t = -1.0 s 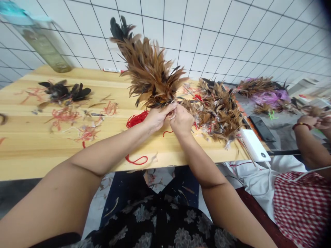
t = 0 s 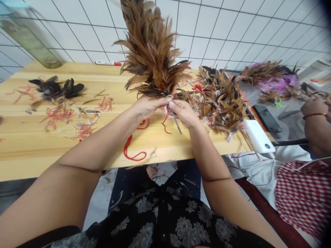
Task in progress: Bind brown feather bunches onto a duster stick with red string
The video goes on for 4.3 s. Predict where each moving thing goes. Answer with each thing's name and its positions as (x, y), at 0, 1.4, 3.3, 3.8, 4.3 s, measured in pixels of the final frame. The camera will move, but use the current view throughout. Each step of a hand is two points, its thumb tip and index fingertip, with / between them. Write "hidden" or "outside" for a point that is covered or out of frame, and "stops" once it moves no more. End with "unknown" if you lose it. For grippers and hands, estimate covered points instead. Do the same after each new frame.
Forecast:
brown feather duster on a stick: (150, 52) (182, 50) (118, 91) (160, 65) (184, 57)
left hand: (173, 100)/(169, 101) (172, 94)/(169, 106) (158, 83)/(153, 90) (135, 74)/(132, 82) (176, 105)/(168, 111)
right hand: (161, 99)/(166, 110) (186, 90)/(180, 100) (175, 106)/(171, 106) (169, 95)/(173, 107) (179, 97)/(183, 101)

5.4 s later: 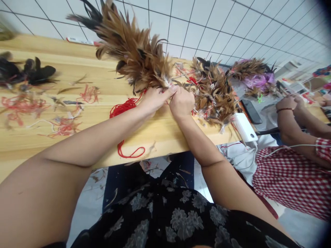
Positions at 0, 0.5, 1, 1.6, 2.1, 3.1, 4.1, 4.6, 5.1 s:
brown feather duster on a stick: (133, 50) (156, 50) (184, 72) (148, 37) (143, 35) (179, 24) (228, 63) (247, 74) (219, 62)
small brown feather bunch: hidden hidden hidden hidden hidden hidden hidden (195, 101) (178, 96)
right hand: (173, 89)/(174, 93) (151, 103)/(154, 102) (156, 97)/(160, 105) (169, 97)/(165, 100) (158, 96)/(163, 101) (173, 84)/(176, 97) (217, 75)/(203, 90) (246, 81)/(218, 87) unknown

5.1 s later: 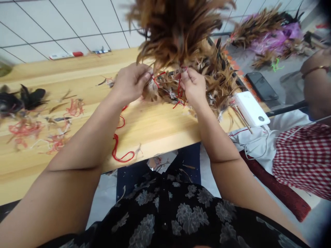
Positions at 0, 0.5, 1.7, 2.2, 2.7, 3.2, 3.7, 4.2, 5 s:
brown feather duster on a stick: (191, 31) (156, 27) (126, 39) (122, 37) (131, 24) (153, 8) (163, 7) (139, 49) (119, 86)
small brown feather bunch: (152, 90) (130, 111) (129, 117) stops
left hand: (150, 76)/(150, 77) (148, 94)/(153, 91) (157, 87)/(156, 85) (156, 86)/(157, 83) (159, 85)/(157, 72) (148, 80)/(147, 70) (170, 99)/(175, 99) (164, 82)/(159, 95) (160, 93)/(159, 96)

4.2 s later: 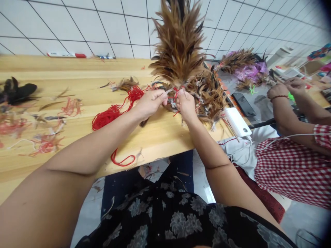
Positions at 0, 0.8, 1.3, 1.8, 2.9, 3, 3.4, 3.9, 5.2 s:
brown feather duster on a stick: (152, 64) (124, 91) (126, 118) (178, 45) (115, 93) (110, 97) (127, 111) (172, 45) (144, 44)
left hand: (169, 93)/(164, 104) (164, 102)/(163, 105) (140, 93)/(139, 100) unknown

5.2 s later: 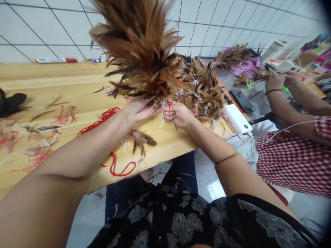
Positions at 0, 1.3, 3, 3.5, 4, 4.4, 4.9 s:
brown feather duster on a stick: (137, 45) (177, 9) hidden hidden (178, 51) (170, 53) (156, 51)
scrap of red and white binding strip: hidden hidden hidden (163, 76) (137, 105) (139, 104) (41, 37)
left hand: (162, 91)/(157, 92) (158, 91)/(156, 76) (156, 87)/(160, 92) (160, 85)/(159, 89) (123, 106)/(125, 106) (127, 110)/(129, 112) (21, 24)/(28, 22)
right hand: (160, 103)/(170, 107) (166, 89)/(174, 101) unknown

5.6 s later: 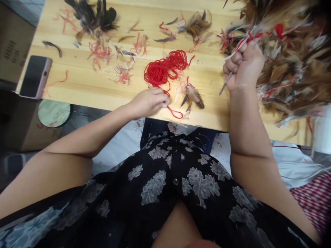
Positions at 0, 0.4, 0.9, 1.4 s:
brown feather duster on a stick: (274, 14) outside hidden hidden
bundle of red string: (163, 69) (183, 35) (188, 38) hidden
left hand: (164, 103)/(166, 104) outside outside unknown
right hand: (268, 15)/(244, 53) (276, 7)/(248, 46) outside/(251, 5) outside

